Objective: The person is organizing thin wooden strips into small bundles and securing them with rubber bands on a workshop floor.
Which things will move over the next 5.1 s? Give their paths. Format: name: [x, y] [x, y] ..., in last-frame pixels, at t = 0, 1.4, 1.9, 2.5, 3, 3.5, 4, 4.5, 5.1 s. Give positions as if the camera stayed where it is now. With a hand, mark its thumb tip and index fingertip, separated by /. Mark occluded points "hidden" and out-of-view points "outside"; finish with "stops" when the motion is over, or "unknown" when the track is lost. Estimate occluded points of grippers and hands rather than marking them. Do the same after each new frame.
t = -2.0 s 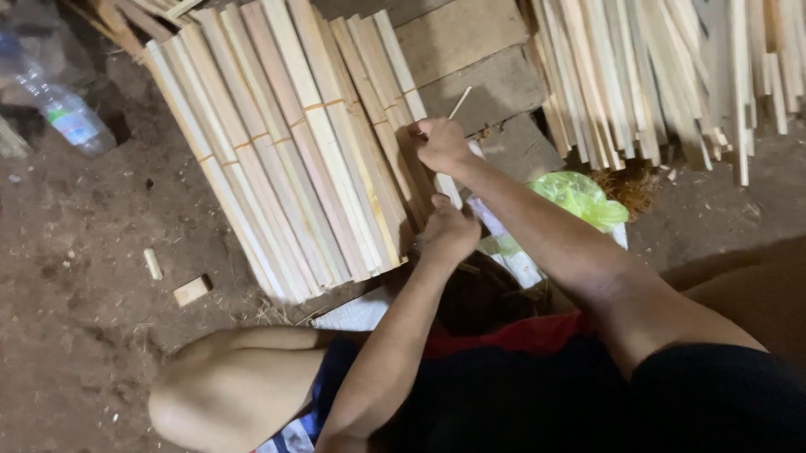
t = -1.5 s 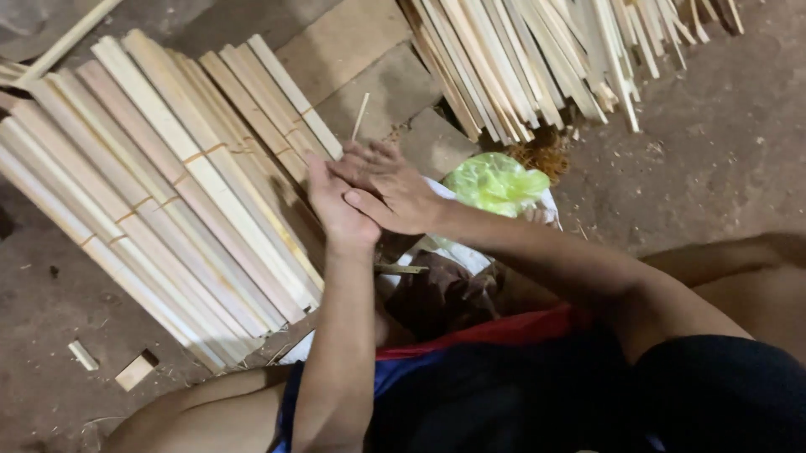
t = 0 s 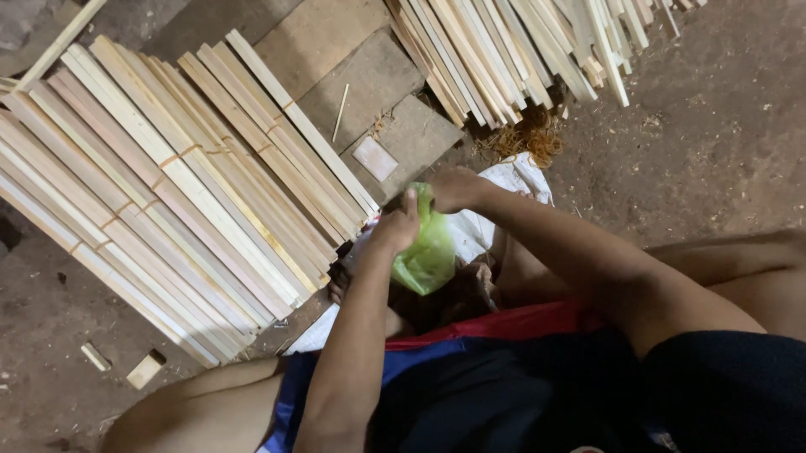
green plastic bag: [424, 249] [410, 271] stops
tan wooden strip: hidden [425, 56] [346, 94] [356, 101] stops
pale wooden strip: hidden hidden hidden [409, 48] [365, 72] [363, 91] stops
cream wooden strip: hidden hidden hidden hidden hidden hidden outside [370, 59] [370, 92]
left hand: [412, 185]/[402, 233] [401, 165]/[413, 174] [389, 168]/[400, 175] [385, 166]/[399, 170] [378, 165]/[388, 168] [392, 167]/[391, 166] stops
right hand: [431, 215]/[440, 200] [462, 122]/[469, 109] [428, 180]/[432, 169] [452, 117]/[453, 119] [442, 152]/[442, 150] [508, 63]/[503, 34] [591, 61]/[583, 61] [429, 145]/[425, 141] [497, 68]/[489, 62]

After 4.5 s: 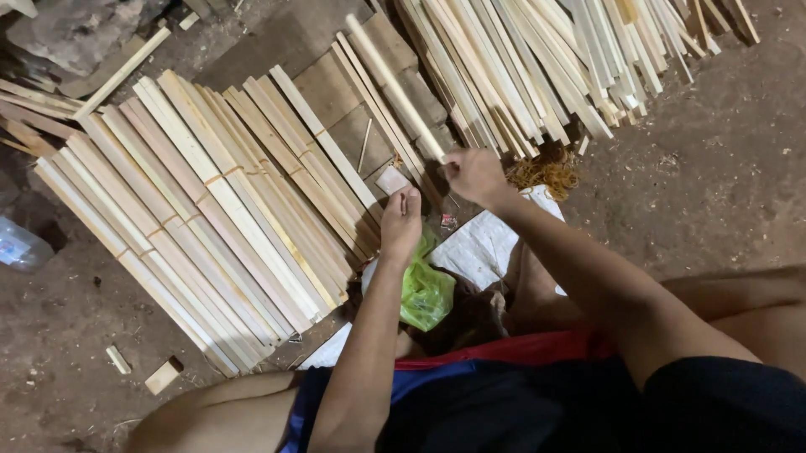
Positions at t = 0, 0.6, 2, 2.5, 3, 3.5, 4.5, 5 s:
cream wooden strip: [397, 91] [395, 121] stops
whitish wooden strip: hidden hidden [481, 48] [389, 98] [404, 112] stops
orange-brown wooden strip: hidden hidden outside outside outside outside [398, 93] [402, 90]
right hand: [448, 172]/[444, 168] [515, 103]/[508, 97] [496, 117]/[497, 109] [443, 183]/[431, 171] [610, 35]/[622, 16] [602, 36]/[605, 43] [447, 168]/[451, 160] [582, 76]/[608, 62]

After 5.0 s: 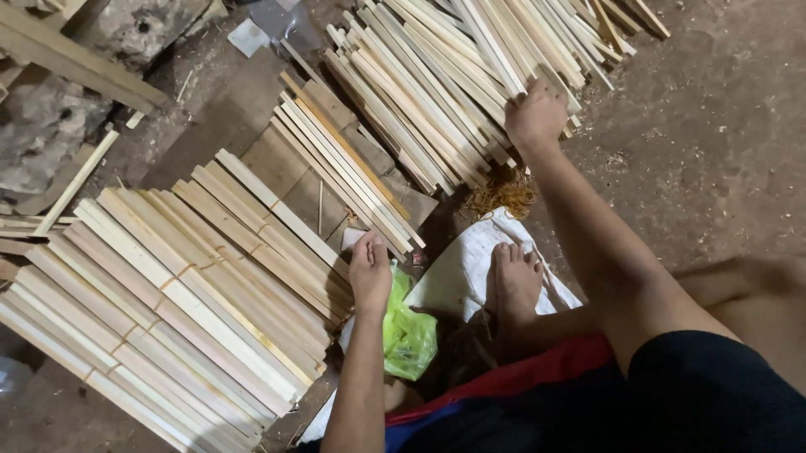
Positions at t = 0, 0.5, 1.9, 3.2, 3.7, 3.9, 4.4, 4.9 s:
white wooden strip: [491, 44] [446, 67] [371, 147] [371, 147] hidden hidden hidden hidden
few pale wooden strips: hidden hidden [474, 54] [376, 105] [348, 178] [341, 176] stops
left hand: [379, 241]/[375, 234] [374, 237]/[370, 229] [467, 160]/[452, 154] [415, 172]/[405, 171] [364, 215]/[355, 216] [360, 218]/[356, 218] [373, 205]/[347, 198] [491, 137]/[468, 121]
right hand: [516, 99]/[537, 82] [485, 107]/[490, 115] [498, 127]/[515, 105] [432, 180]/[433, 171] [405, 242]/[416, 237] [409, 248]/[415, 240] [504, 105]/[512, 82] [527, 100]/[575, 67]

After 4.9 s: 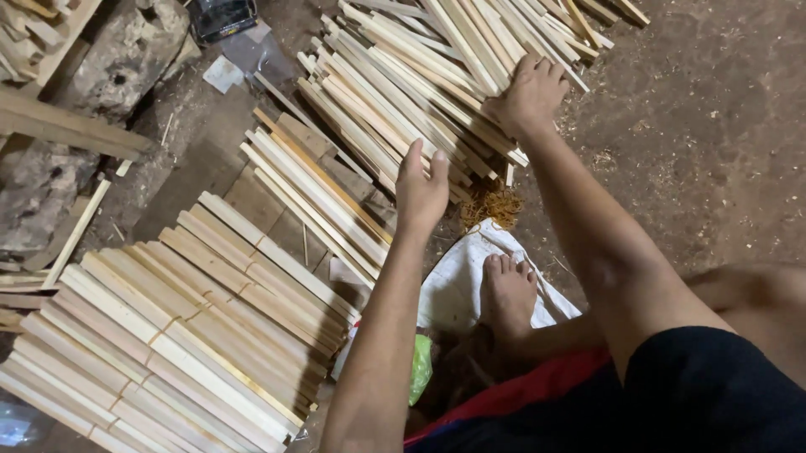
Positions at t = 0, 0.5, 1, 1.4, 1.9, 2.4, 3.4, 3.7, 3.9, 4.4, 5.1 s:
handful of wooden strips: [472, 44] [472, 43] [462, 55] [365, 112] [352, 141] [363, 155] [363, 155] [363, 155] [363, 155] hidden hidden
few cream wooden strips: hidden hidden hidden hidden hidden hidden [415, 69] [417, 70] [417, 75] [326, 129] [348, 151]
left hand: [437, 158]/[417, 141] [444, 152]/[425, 137] [417, 170]/[404, 162] [373, 197]/[368, 193] [374, 208]/[370, 204] [378, 204]/[373, 200] [400, 182]/[392, 178] [399, 185]/[393, 181] [396, 186]/[392, 182] [382, 191]/[378, 188] [386, 187]/[381, 183]
right hand: [487, 103]/[530, 63] [473, 85]/[518, 74] [490, 88]/[472, 102] [399, 184]/[415, 158] [414, 210]/[422, 185] [418, 169]/[425, 151] [474, 117]/[483, 100] [464, 129]/[483, 112] [454, 139]/[467, 133] [395, 182]/[400, 166] [450, 123]/[455, 103]

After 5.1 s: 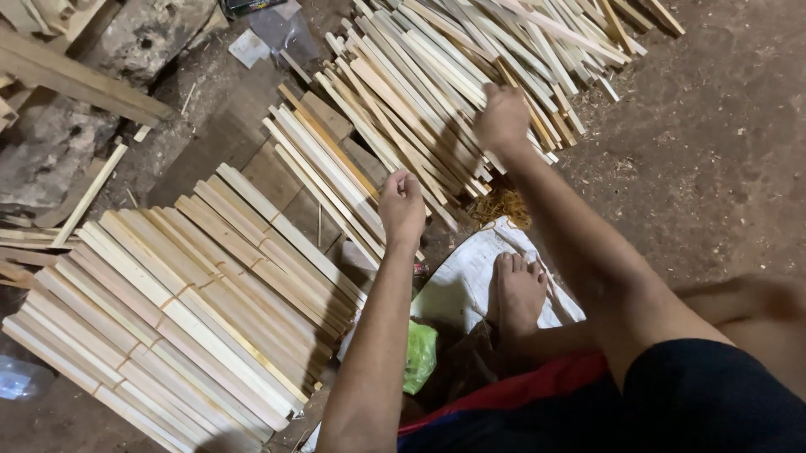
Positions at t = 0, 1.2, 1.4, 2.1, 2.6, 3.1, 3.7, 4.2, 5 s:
few whitish wooden strips: [447, 69] [350, 138] [346, 137] [370, 150] stops
bunch of mixed wooden strips: hidden hidden hidden outside [495, 0] [513, 7] outside [495, 3] [500, 23]
left hand: [412, 177]/[406, 172] [381, 192]/[379, 189] [381, 192]/[378, 190] [469, 108]/[449, 95] [477, 100]/[461, 89] [462, 120]/[448, 110] [458, 123]/[444, 114] stops
right hand: [479, 118]/[486, 98] [402, 171]/[405, 173] [397, 174]/[401, 174] [517, 35]/outside [513, 18]/[526, 31] [517, 54]/[525, 63] [512, 27]/[522, 43] [508, 39]/[521, 34] [502, 61]/[524, 50]

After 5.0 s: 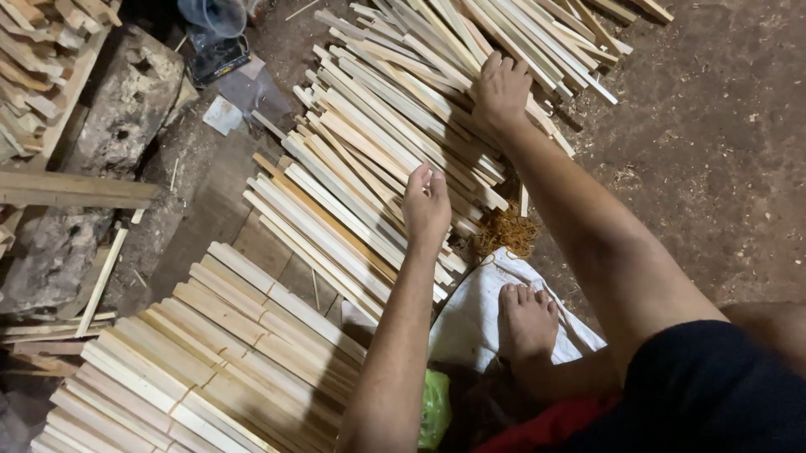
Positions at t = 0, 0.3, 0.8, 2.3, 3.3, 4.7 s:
bunch of mixed wooden strips: [469, 53] [473, 52] [450, 75] [331, 211] [335, 197] [335, 197]
handful of tan wooden strips: hidden hidden hidden [482, 92] [468, 57] [430, 110]
left hand: [439, 176]/[426, 164] [439, 178]/[426, 168] [435, 181]/[427, 177] [338, 229]/[311, 230] [434, 169]/[423, 160] [415, 191]/[411, 187]
right hand: [479, 89]/[500, 73] [499, 100]/[506, 88] [476, 141]/[491, 134] [373, 210]/[375, 212] [483, 110]/[525, 77] [424, 179]/[439, 175]

